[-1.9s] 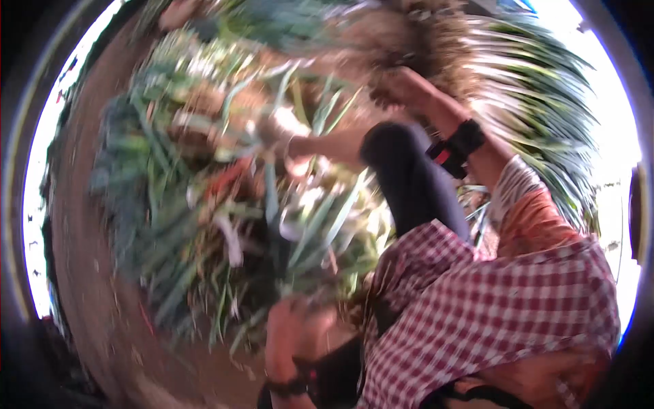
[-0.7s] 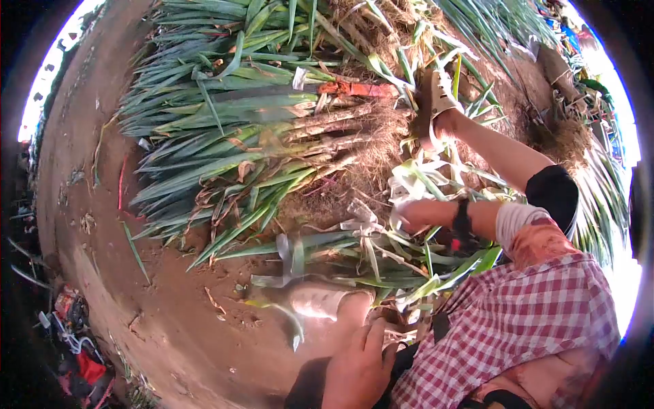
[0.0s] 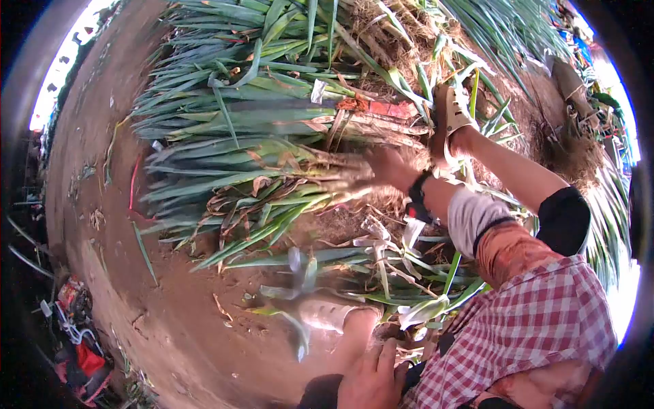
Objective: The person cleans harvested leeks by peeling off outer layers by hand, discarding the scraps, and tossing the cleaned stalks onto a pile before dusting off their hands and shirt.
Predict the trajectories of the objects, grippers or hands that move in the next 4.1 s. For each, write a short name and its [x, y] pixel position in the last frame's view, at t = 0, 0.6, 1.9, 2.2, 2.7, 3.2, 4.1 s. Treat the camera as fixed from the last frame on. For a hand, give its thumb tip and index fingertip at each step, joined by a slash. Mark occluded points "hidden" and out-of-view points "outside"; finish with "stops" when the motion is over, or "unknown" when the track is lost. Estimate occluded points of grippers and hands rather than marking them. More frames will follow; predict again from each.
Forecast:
leek with broad fanned leaves: [296, 164] [318, 223] [389, 257] [390, 276] [388, 252] [404, 245] [409, 273]
bunch of unpeeled leeks: [261, 194] [271, 255] [279, 262] stops
left hand: [410, 368]/[397, 337] [402, 344]/[379, 328] [379, 275]/[389, 270] [366, 263]/[363, 254] [425, 274]/[436, 262] [423, 286]/[422, 280] [447, 342]/[433, 332]
right hand: [373, 190]/[369, 156] [418, 280]/[415, 262] [489, 283]/[469, 290] [482, 316]/[471, 329] [476, 306]/[456, 302] [471, 293]/[456, 291] [475, 305]/[479, 287]

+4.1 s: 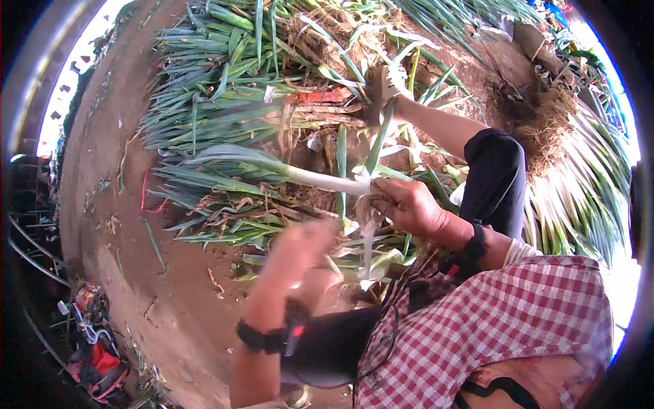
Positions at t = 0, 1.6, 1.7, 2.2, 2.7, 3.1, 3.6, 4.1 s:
leek with broad fanned leaves: [291, 174] [166, 211] [172, 203] hidden hidden hidden hidden hidden
slender leek with bushy roots: hidden hidden hidden hidden hidden hidden [275, 163] [257, 166]
left hand: [333, 230]/[334, 233] [143, 221]/[179, 188] [146, 214]/[182, 175] unknown
right hand: [378, 208]/[375, 189] [275, 255]/[268, 236] [273, 256]/[269, 240] unknown

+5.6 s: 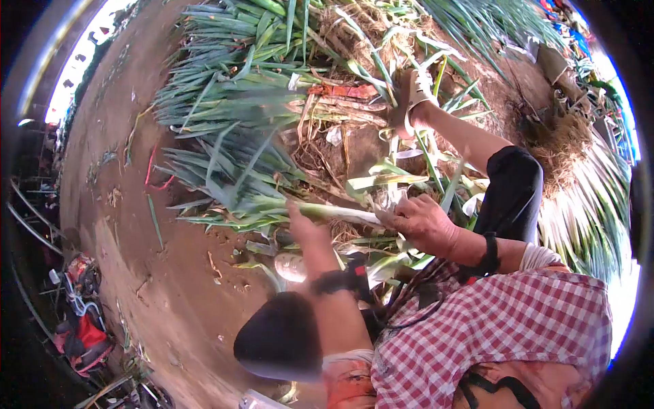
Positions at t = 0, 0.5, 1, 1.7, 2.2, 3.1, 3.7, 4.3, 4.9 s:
slender leek with bushy roots: [298, 210] [289, 208] [293, 177] [307, 181] [303, 144] [233, 160] [218, 183] [222, 188] [194, 215]
left hand: [286, 204]/[296, 199] [292, 210]/[294, 204] [368, 227]/[376, 221] [294, 178]/[296, 175] [420, 231]/[426, 227] [226, 134]/[238, 146] [183, 152]/[199, 162] [187, 157]/[200, 164] [153, 203]/[168, 206]
right hand: [406, 230]/[383, 216] [393, 247]/[379, 229] [403, 207]/[393, 212] [409, 236]/[410, 233] [407, 199]/[398, 211] [317, 209]/[325, 194] [394, 192]/[381, 148] [366, 266]/[355, 259] [445, 213]/[447, 199]

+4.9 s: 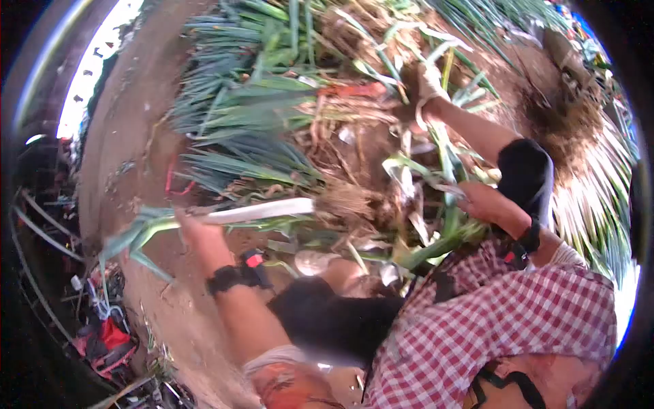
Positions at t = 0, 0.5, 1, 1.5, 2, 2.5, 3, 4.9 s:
slender leek with bushy roots: [215, 217] [285, 134] hidden hidden hidden hidden hidden hidden
thick leek with dense leaves: hidden hidden hidden hidden [289, 155] [285, 155] [245, 143] [277, 153]
left hand: [175, 207]/[189, 209] [252, 141]/[271, 131] [357, 86]/[365, 88] [273, 166]/[280, 166] [187, 189]/[192, 183] [185, 194]/[191, 186] [246, 148]/[263, 158] [358, 209]/[365, 204]
right hand: [456, 205]/[458, 192] [354, 188]/[348, 177] unknown

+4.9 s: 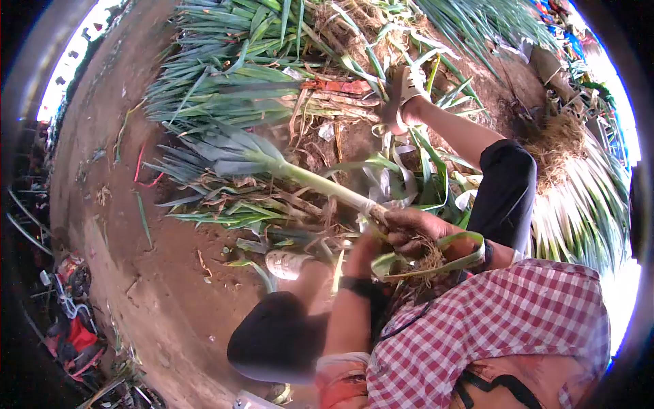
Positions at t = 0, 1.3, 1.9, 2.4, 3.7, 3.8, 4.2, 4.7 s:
thick leek with dense leaves: [294, 173] [297, 166] [215, 188] [185, 224] [177, 242] [185, 228] [211, 185] [213, 187]
left hand: [374, 228]/[378, 222] [412, 247]/[406, 238] [174, 163]/[185, 171] [133, 217]/[142, 223] [96, 238]/[122, 210] [104, 226]/[138, 190] [145, 185]/[175, 163] [171, 188]/[185, 168]
right hand: [389, 218]/[386, 230] [384, 206]/[383, 200] [346, 224]/[325, 196] [439, 234]/[420, 209] [405, 175]/[408, 166] [390, 179]/[394, 161] [330, 254]/[320, 216] [330, 254]/[316, 221]

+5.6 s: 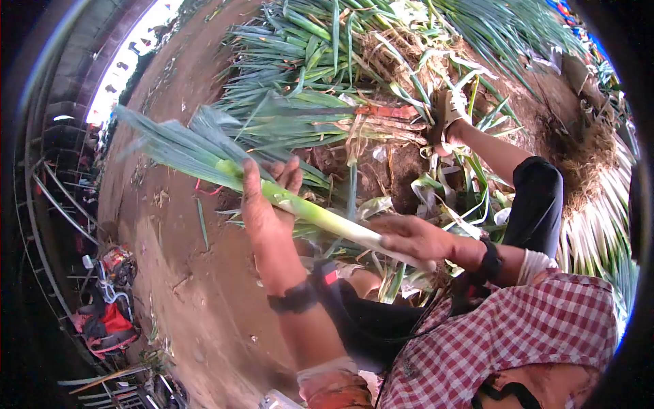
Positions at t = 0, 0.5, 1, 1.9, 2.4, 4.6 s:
thick leek with dense leaves: [284, 199] [292, 186] [269, 205] [249, 225] [255, 230] hidden
left hand: [248, 164]/[264, 165] [270, 156]/[285, 159] [222, 172]/[234, 179] [167, 223]/[197, 203] [170, 230]/[194, 201] [358, 143]/[367, 145]
right hand: [381, 244]/[371, 234] [319, 207]/[313, 184] [433, 274]/[431, 268] [343, 222]/[341, 217] [349, 217]/[352, 217] [591, 172]/[589, 173]

